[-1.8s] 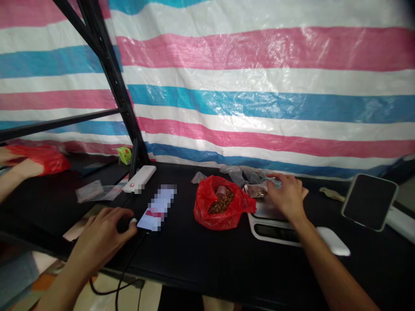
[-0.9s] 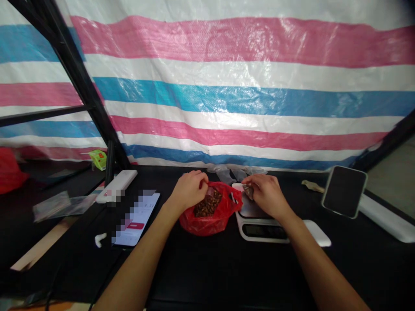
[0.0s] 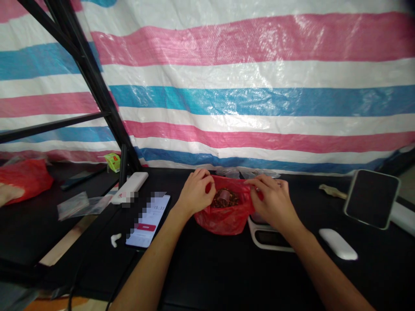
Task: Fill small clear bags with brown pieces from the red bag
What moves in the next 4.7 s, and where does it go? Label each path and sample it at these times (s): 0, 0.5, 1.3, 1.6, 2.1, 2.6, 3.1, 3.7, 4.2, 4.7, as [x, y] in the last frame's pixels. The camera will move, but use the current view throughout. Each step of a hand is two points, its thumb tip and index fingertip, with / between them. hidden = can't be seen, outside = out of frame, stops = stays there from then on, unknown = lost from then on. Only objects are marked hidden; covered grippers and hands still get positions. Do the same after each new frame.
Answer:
small clear zip bag: hidden [222, 170] [198, 167] [205, 175] [190, 175] [193, 173] [217, 189] [212, 186] [207, 185] [204, 183]
small clear scoop cup: [224, 197] [224, 197] [224, 197] [224, 197] [224, 197] [227, 199] [234, 197] [232, 199] [229, 201] [227, 198]
left hand: [212, 186]/[215, 187] [210, 191]/[214, 194] [196, 167]/[204, 169] [211, 175]/[209, 172] [194, 167]/[190, 174] [200, 170]/[194, 170] [227, 195]/[215, 190] [210, 197]/[215, 190] [213, 189]/[214, 191] [216, 182]/[217, 188]
right hand: [252, 189]/[244, 184] [229, 173]/[229, 169] [234, 199]/[224, 196] [239, 194]/[225, 193] [237, 185]/[229, 186] [237, 205]/[221, 200] [239, 198]/[231, 193] [239, 204]/[227, 200] [236, 208]/[228, 203] [228, 203]/[223, 199]

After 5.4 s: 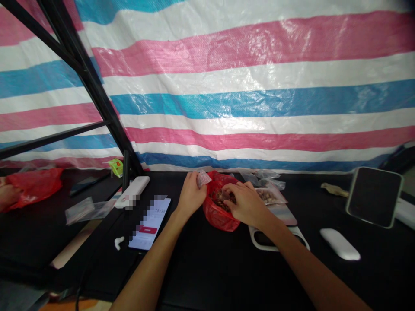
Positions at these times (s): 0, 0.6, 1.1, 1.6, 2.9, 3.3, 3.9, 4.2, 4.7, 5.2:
small clear zip bag: [203, 180] [211, 185] [214, 190] [214, 189] [205, 188] [202, 185] [211, 189] [215, 191] [215, 190] [213, 186]
small clear scoop cup: [226, 196] [229, 185] [223, 187] [224, 186] [224, 201] [224, 202] [226, 196] [224, 185] [222, 187] [226, 182]
left hand: [204, 184]/[205, 179] [220, 190]/[217, 185] [225, 198]/[222, 182] [226, 195]/[224, 182] [209, 199]/[211, 191] [210, 196]/[211, 188] unknown
right hand: [228, 201]/[224, 194] [232, 190]/[227, 181] [228, 190]/[220, 181] [230, 190]/[220, 186] [229, 207]/[220, 201] [230, 208]/[220, 202] [229, 201]/[222, 191] [228, 191]/[223, 181] [227, 192]/[218, 181] [230, 186]/[223, 178]

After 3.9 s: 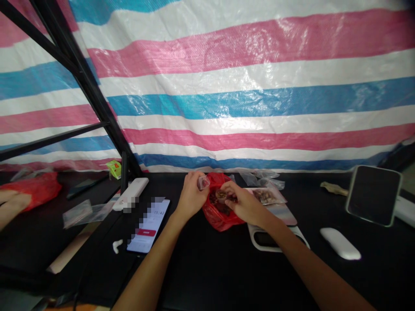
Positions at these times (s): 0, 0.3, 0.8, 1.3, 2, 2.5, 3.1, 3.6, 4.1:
small clear zip bag: [209, 190] [213, 192] [214, 191] [211, 187] [205, 196] [196, 208] [196, 205] [208, 189] [212, 191]
small clear scoop cup: [224, 196] [222, 186] [220, 187] [224, 183] [221, 202] [223, 201] [223, 200] [222, 182] [220, 185]
right hand: [227, 201]/[221, 192] [226, 192]/[221, 182] [225, 192]/[215, 182] [228, 187]/[221, 178] [224, 208]/[219, 204] [226, 206]/[218, 200] [226, 204]/[221, 198] [226, 188]/[221, 178] [225, 189]/[217, 178]

